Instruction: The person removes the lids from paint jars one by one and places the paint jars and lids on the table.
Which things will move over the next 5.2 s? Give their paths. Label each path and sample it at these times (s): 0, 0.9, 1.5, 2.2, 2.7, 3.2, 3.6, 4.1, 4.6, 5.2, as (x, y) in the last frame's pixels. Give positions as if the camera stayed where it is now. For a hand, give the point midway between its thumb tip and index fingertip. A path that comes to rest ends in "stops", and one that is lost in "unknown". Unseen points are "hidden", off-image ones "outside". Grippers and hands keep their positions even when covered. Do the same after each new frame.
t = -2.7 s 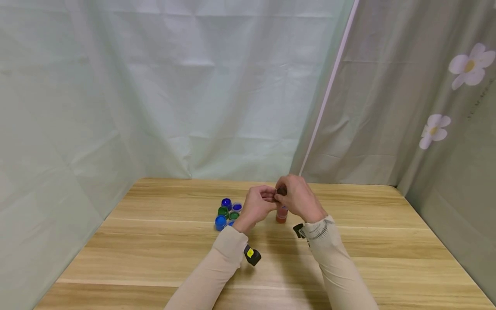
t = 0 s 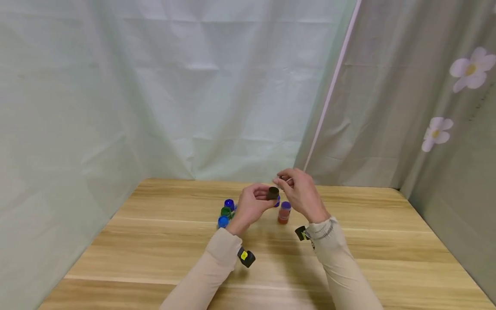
brown paint jar: (273, 194) (234, 204) (221, 227) (219, 233) stops
clear lid with brown paint: (281, 179) (250, 210) (241, 229) (237, 236) (233, 235) stops
red paint jar: (284, 218) (284, 218) (284, 218) (284, 218) (284, 218) (284, 218) (284, 218) hidden hidden (281, 202)
clear lid with red paint: (284, 214) (284, 214) (284, 214) (284, 214) (284, 214) (284, 214) (284, 214) hidden hidden (282, 198)
left hand: (266, 195) (228, 207) (213, 231) (208, 238) (208, 239) (208, 238) (203, 233) (226, 205) (263, 204) (266, 211)
right hand: (266, 179) (240, 215) (231, 234) (230, 239) (228, 238) (228, 238) (229, 238) (246, 220) (270, 217) (270, 208)

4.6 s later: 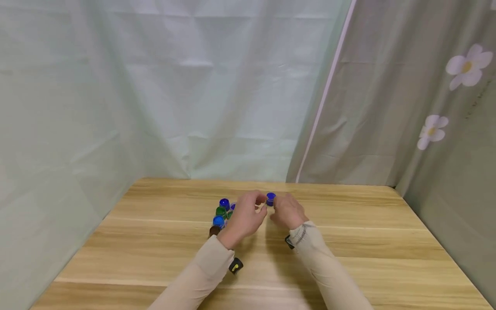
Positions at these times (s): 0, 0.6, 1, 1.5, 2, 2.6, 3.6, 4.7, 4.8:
left hand: (259, 203) (262, 210) (267, 206) (268, 207) stops
right hand: (266, 217) (266, 207) (262, 202) stops

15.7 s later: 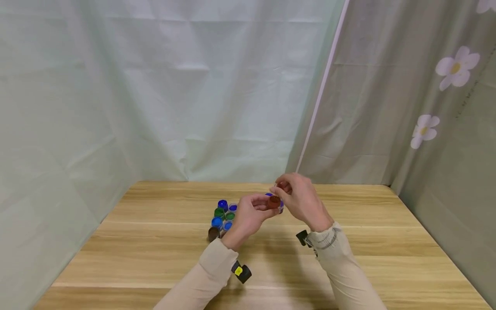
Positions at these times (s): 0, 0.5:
red paint jar: (274, 202) (262, 203)
left hand: (269, 205) (257, 206)

